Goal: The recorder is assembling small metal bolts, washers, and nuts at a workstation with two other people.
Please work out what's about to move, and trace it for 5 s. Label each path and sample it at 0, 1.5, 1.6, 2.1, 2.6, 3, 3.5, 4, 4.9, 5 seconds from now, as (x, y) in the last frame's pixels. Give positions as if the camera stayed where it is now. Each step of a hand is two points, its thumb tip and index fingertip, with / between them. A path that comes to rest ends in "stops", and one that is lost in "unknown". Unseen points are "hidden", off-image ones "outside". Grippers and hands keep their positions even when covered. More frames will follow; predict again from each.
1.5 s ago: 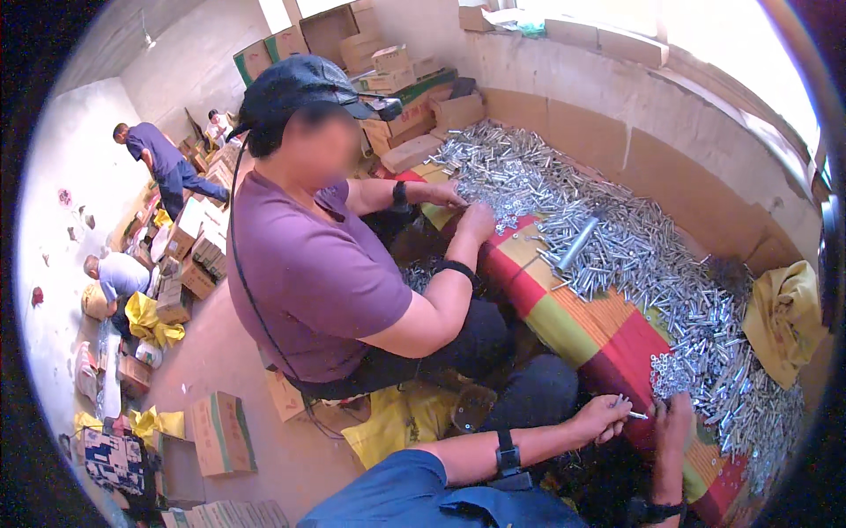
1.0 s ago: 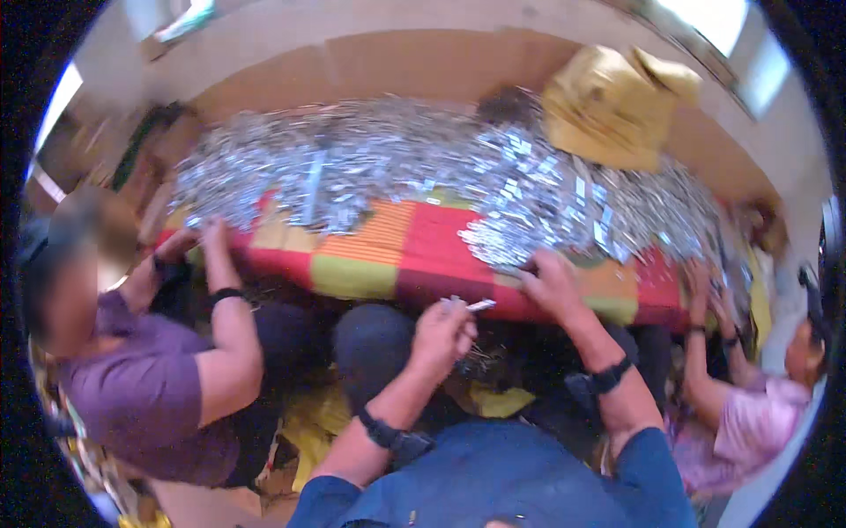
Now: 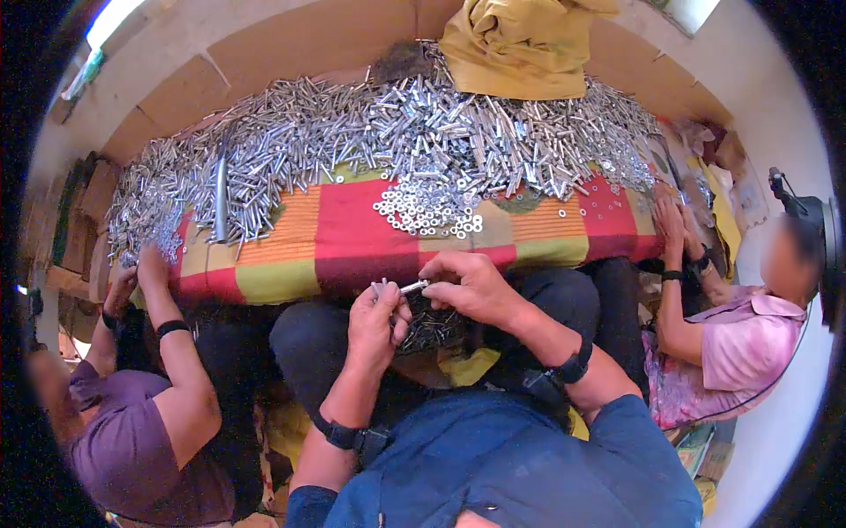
silver sleeve anchor bolt: (412, 286) (409, 295) (418, 297) (433, 311) hidden hidden hidden hidden hidden hidden
silver sleeve anchor bolt: hidden hidden hidden hidden hidden (467, 235) (433, 293) (435, 300) (422, 294) (423, 294)
few bare metal bolts: (379, 286) (380, 293) (384, 293) (399, 303) (408, 299) (412, 300) (410, 308) (403, 297) (388, 296) (390, 295)
left hand: (390, 284)/(397, 300) (395, 290)/(398, 305) (398, 291)/(400, 307) (414, 303)/(412, 320) (415, 300)/(426, 310) (422, 302)/(432, 307) (429, 311)/(433, 315) (418, 300)/(428, 307) (403, 291)/(408, 309) (404, 292)/(410, 309)
right hand: (429, 286)/(426, 281) (424, 304)/(430, 305) (426, 304)/(430, 305) (443, 284)/(452, 294) (510, 197)/(511, 188) (469, 231)/(460, 220) (444, 275)/(437, 271) (452, 297)/(449, 294) (514, 209)/(517, 207) (522, 200)/(523, 198)

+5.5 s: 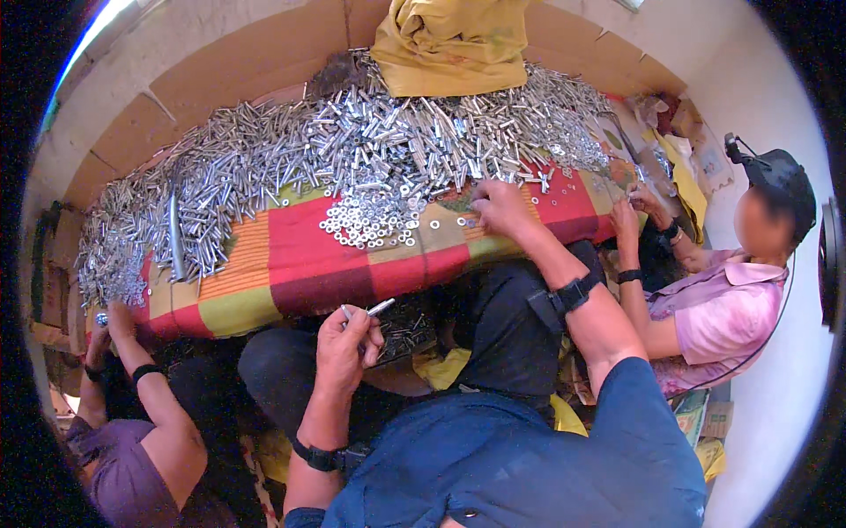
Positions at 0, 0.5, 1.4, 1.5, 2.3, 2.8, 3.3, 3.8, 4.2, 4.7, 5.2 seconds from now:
few bare metal bolts: (346, 313) (347, 313) (341, 309) (341, 309) (336, 307) (339, 307) (341, 308) (340, 310) (354, 314) (366, 315) (370, 316)
left hand: (361, 309)/(371, 322) (360, 308)/(370, 322) (352, 304)/(366, 320) (353, 304)/(367, 320) (346, 301)/(362, 317) (349, 302)/(365, 317) (354, 304)/(365, 318) (354, 305)/(362, 321) (366, 310)/(376, 327) (371, 311)/(386, 320) (381, 318)/(392, 323)
right hand: (475, 203)/(477, 202) (472, 224)/(475, 219) (382, 291)/(381, 291) (381, 290)/(380, 291) (392, 253)/(400, 243) (386, 293)/(381, 289) (386, 297)/(387, 299) (395, 330)/(393, 306) (400, 275)/(405, 283) (458, 187)/(460, 174) (404, 242)/(402, 244)

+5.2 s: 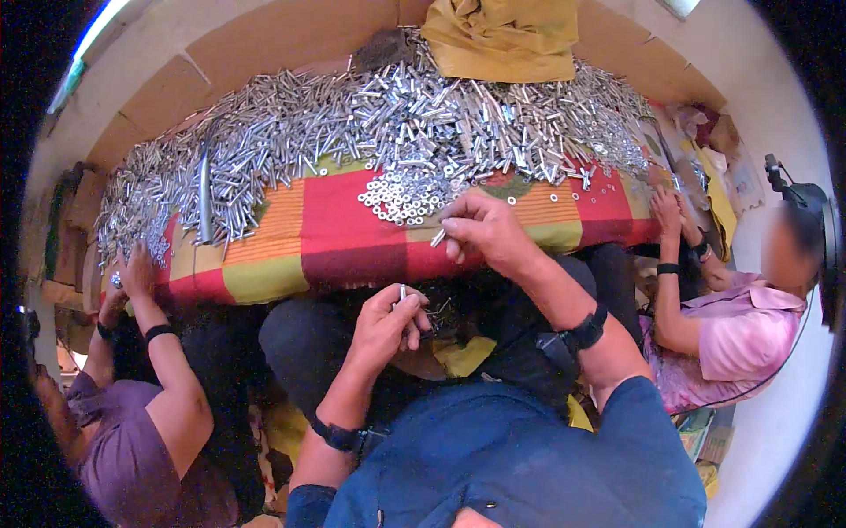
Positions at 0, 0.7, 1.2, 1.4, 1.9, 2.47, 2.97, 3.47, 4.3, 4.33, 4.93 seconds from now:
silver sleeve anchor bolt: (439, 236) (420, 292) (422, 272) (417, 290) (428, 303) (435, 306) (427, 301) (434, 310) (383, 286) (384, 286) (367, 293)
yellow woven sack: (464, 358) (464, 358) (464, 358) (464, 358) (464, 358) (464, 358) (464, 358) (464, 358) (464, 358) (464, 358) (554, 351)
left hand: (415, 297)/(424, 304) (418, 298)/(427, 304) (423, 298)/(431, 304) (427, 301)/(431, 311) (432, 315)/(425, 320) (429, 317)/(431, 317) (414, 297)/(425, 314) (416, 301)/(415, 325) (367, 282)/(375, 296) (369, 285)/(376, 298) (352, 291)/(361, 310)
right hand: (446, 222)/(444, 224) (433, 290)/(431, 287) (423, 267)/(419, 261) (420, 273)/(419, 266) (441, 294)/(444, 292) (448, 295)/(451, 294) (445, 295)/(445, 298) (452, 327)/(455, 315) (587, 345)/(584, 338) (578, 343)/(575, 336) (540, 347)/(539, 339)

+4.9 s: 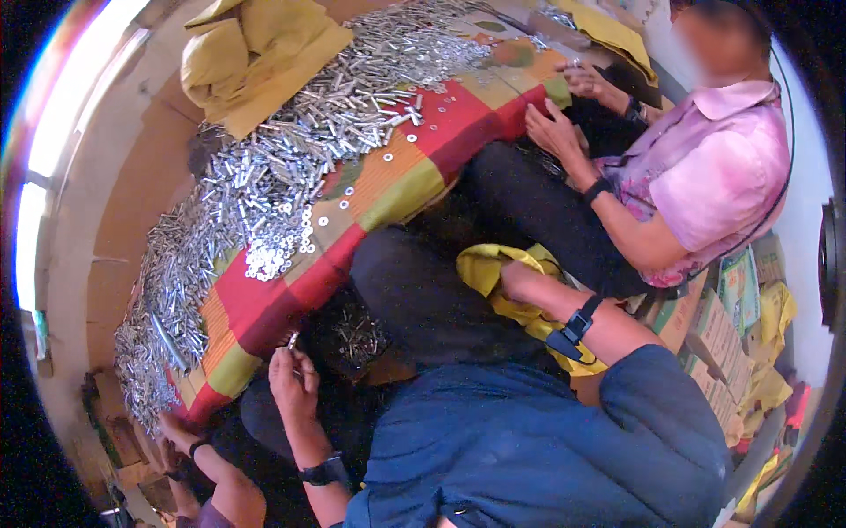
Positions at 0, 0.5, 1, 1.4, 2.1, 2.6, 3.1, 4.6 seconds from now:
silver sleeve anchor bolt: (292, 341) (296, 345) (302, 346) (305, 334) (305, 334) (308, 328) (312, 323) (300, 333)
yellow woven sack: (516, 284) (508, 262) (522, 272) (500, 254) (496, 235) (495, 239) (509, 249) (500, 293)
left hand: (280, 346)/(295, 356) (286, 348)/(302, 357) (290, 349)/(307, 359) (293, 338)/(309, 347) (292, 337)/(310, 347) (295, 331)/(312, 340) (297, 330)/(313, 339) (286, 340)/(305, 350)
right hand: (500, 288)/(497, 280) (476, 263)/(478, 258) (499, 287)/(496, 278) (491, 152)/(474, 140) (475, 116)/(455, 114) (508, 110)/(489, 107) (478, 126)/(461, 120) (335, 205)/(338, 200)

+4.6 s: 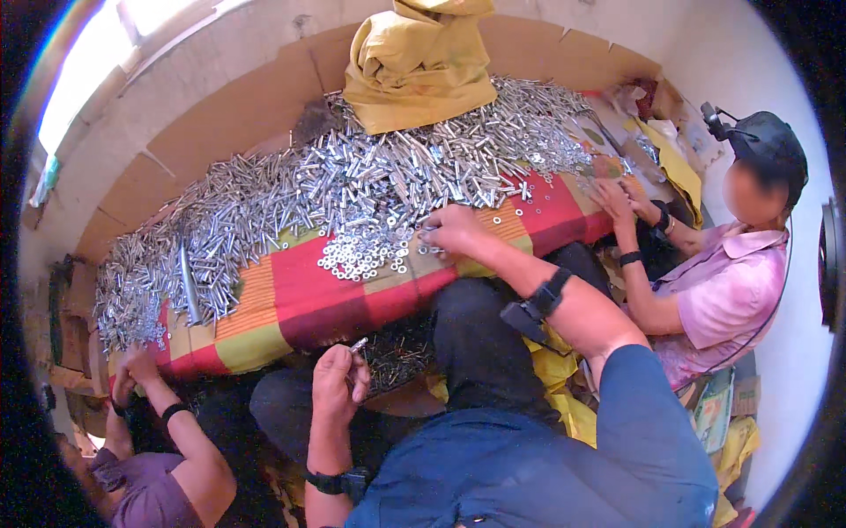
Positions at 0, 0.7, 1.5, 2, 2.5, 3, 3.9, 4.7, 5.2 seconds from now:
silver sleeve anchor bolt: (358, 345) (350, 343) (350, 339) (345, 342) (342, 350) (340, 344) stops
yellow woven sack: (558, 376) (558, 376) (559, 375) (551, 374) (524, 375) (525, 376) (564, 356) (547, 370) (562, 358)
left hand: (341, 346)/(357, 362) (338, 345)/(353, 356) (334, 340)/(345, 351) (328, 346)/(338, 354) stops
right hand: (427, 239)/(428, 235) (530, 346)/(527, 345) (563, 381)/(569, 375) (524, 398)/(517, 389) (550, 351)/(554, 351) (546, 378)/(549, 375) (561, 384)/(566, 383) (546, 365)/(555, 366) (538, 356)/(535, 351)

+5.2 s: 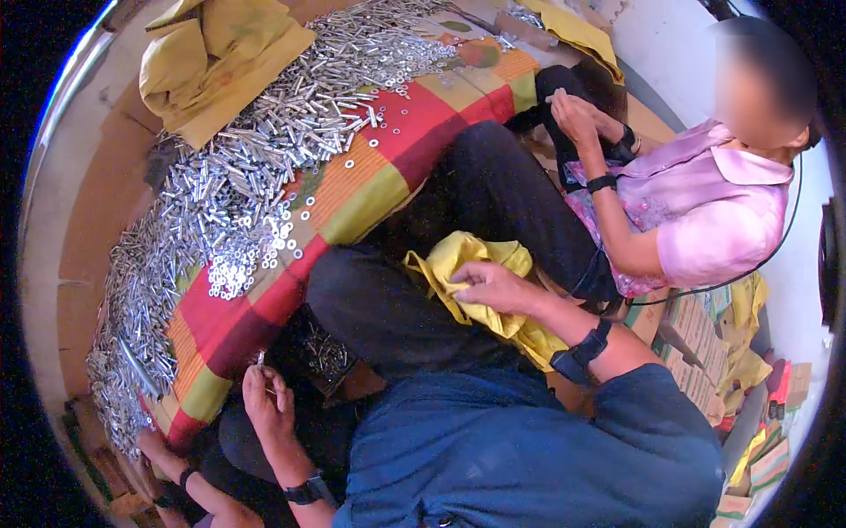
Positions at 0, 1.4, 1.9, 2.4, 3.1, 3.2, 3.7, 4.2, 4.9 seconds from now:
silver sleeve anchor bolt: (260, 359) (274, 349) (276, 345) (275, 331) (267, 334) (267, 334) (270, 331) (268, 335) (274, 341)
yellow woven sack: (484, 288) (373, 365) (460, 252) (467, 253) (440, 231) (440, 231) (474, 260) (490, 262) (478, 285)
left hand: (248, 368)/(265, 373) (264, 358)/(284, 365) (266, 352)/(285, 359) (263, 338)/(282, 346) (252, 337)/(272, 345) (252, 338)/(271, 346) (255, 333)/(274, 340) (253, 339)/(273, 347) (258, 348)/(280, 356)
right hand: (461, 290)/(458, 284) (484, 167)/(475, 157) (410, 127)/(388, 127) (434, 126)/(422, 116) (387, 140)/(374, 138) (414, 133)/(399, 128) (464, 198)/(456, 191) (466, 270)/(463, 268) (464, 241)/(469, 244)

